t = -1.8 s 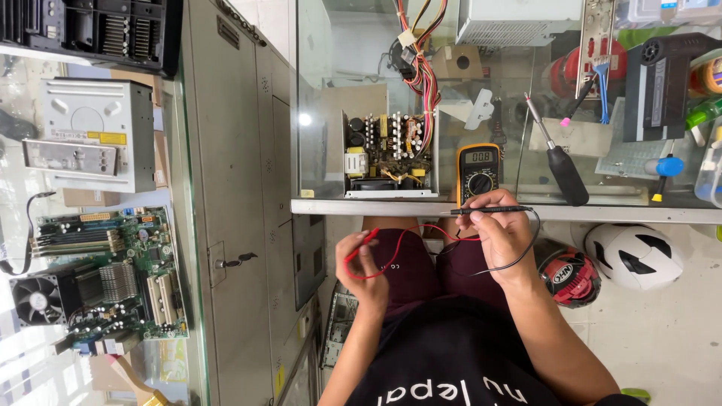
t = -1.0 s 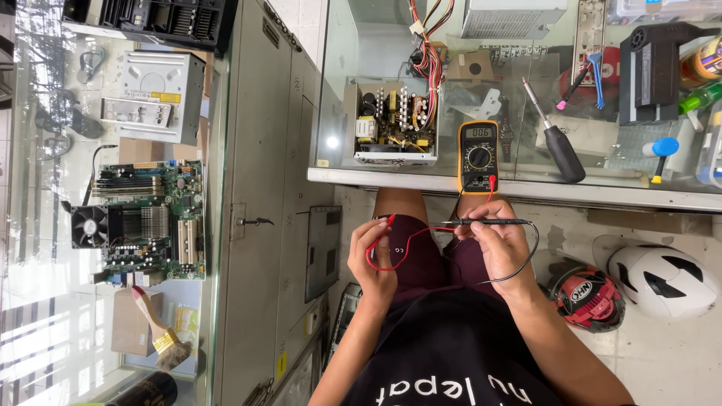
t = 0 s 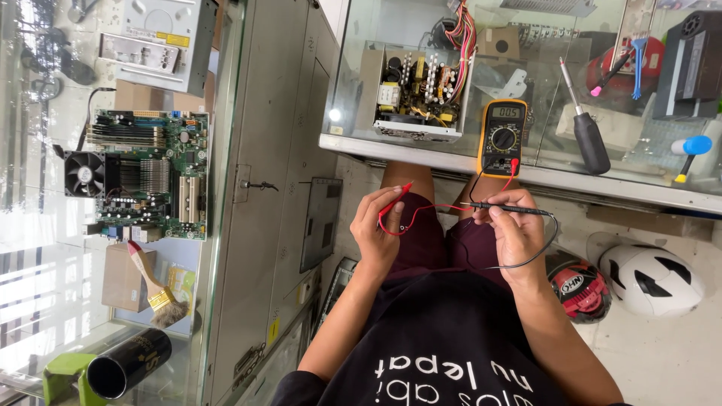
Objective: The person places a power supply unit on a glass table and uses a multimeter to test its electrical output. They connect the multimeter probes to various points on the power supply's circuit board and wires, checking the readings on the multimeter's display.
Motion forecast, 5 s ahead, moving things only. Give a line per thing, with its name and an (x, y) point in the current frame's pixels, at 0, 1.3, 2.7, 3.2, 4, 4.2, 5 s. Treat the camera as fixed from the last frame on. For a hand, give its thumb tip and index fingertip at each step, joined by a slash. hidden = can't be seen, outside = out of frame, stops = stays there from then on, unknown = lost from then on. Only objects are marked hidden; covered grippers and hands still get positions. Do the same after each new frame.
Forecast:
red multimeter probe: (397, 197) (337, 112) (336, 108) (361, 177) (435, 204) (442, 186) (440, 181)
black multimeter probe: (505, 208) (573, 140) (565, 146) (554, 183) (489, 238) (493, 234) (500, 239)
left hand: (401, 199)/(400, 190) (330, 110)/(341, 117) (341, 99)/(343, 97) (362, 176)/(365, 171) (431, 203)/(430, 193) (441, 183)/(442, 166) (441, 176)/(438, 158)
right hand: (493, 209)/(492, 202) (572, 132)/(579, 139) (562, 138)/(563, 130) (547, 181)/(550, 165) (484, 228)/(485, 220) (490, 224)/(488, 216) (497, 227)/(500, 220)

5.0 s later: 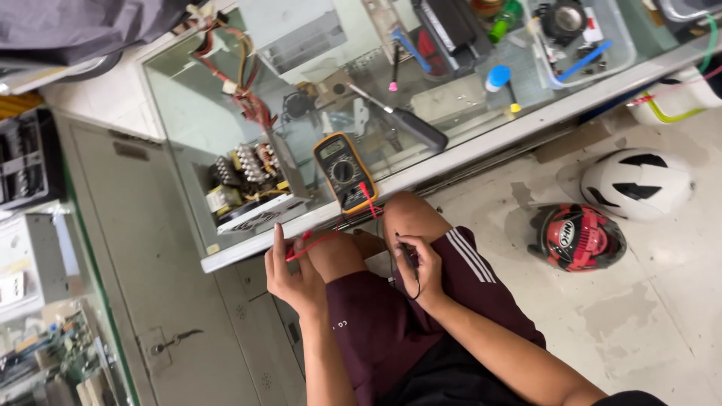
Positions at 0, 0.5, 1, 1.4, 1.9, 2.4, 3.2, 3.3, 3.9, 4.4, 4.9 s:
red multimeter probe: (297, 246) (200, 271) (230, 282) (211, 285) (157, 241) (161, 212) (167, 169) (172, 171) (182, 165) (180, 168) (179, 170)
black multimeter probe: (407, 256) (406, 251) (391, 270) (286, 212) (233, 171) (201, 148) (198, 125) (205, 130) (207, 137) stops
left hand: (296, 240)/(277, 228) (208, 277)/(201, 285) (231, 287)/(231, 290) (217, 285)/(208, 295) (163, 239)/(142, 245) (167, 210)/(130, 201) (181, 171)/(173, 165) (183, 171)/(178, 166) (191, 173)/(187, 165) (191, 178)/(182, 178) (187, 175)/(183, 173)
right hand: (397, 247)/(396, 239) (392, 251)/(391, 244) (379, 269)/(378, 264) (274, 222)/(276, 211) (222, 181)/(223, 180) (192, 162)/(199, 162) (198, 137)/(201, 143) (203, 140)/(205, 146) (217, 155)/(217, 157) (216, 150)/(214, 152) (212, 153)/(210, 154)

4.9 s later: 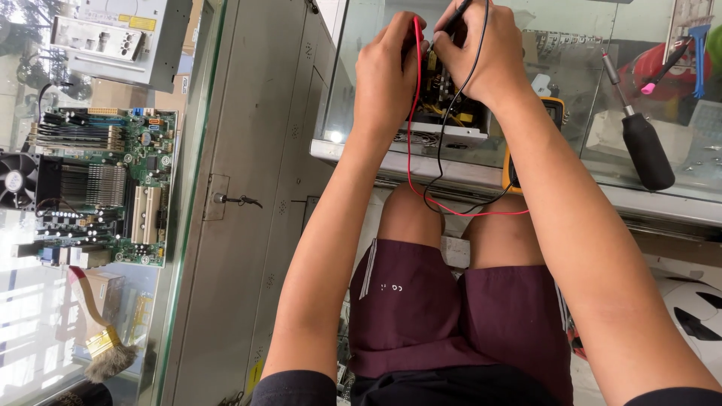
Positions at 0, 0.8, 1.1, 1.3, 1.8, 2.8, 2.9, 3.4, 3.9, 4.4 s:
black multimeter probe: (453, 17) (453, 20) (452, 20) (452, 20) (448, 20) (458, 16) (453, 18) (449, 24) (445, 28) (444, 26)

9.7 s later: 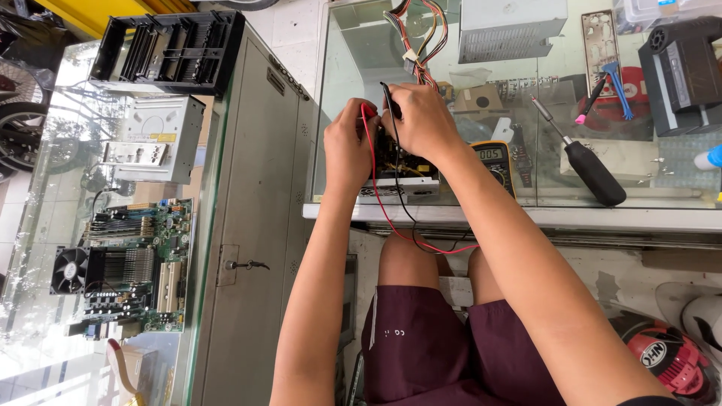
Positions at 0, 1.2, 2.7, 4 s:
left hand: (375, 117)/(372, 112) (370, 115)/(368, 112) (352, 119)/(353, 121) (364, 118)/(365, 112)
right hand: (387, 104)/(394, 113) (383, 108)/(385, 113) (383, 113)/(386, 110) (379, 108)/(377, 111)

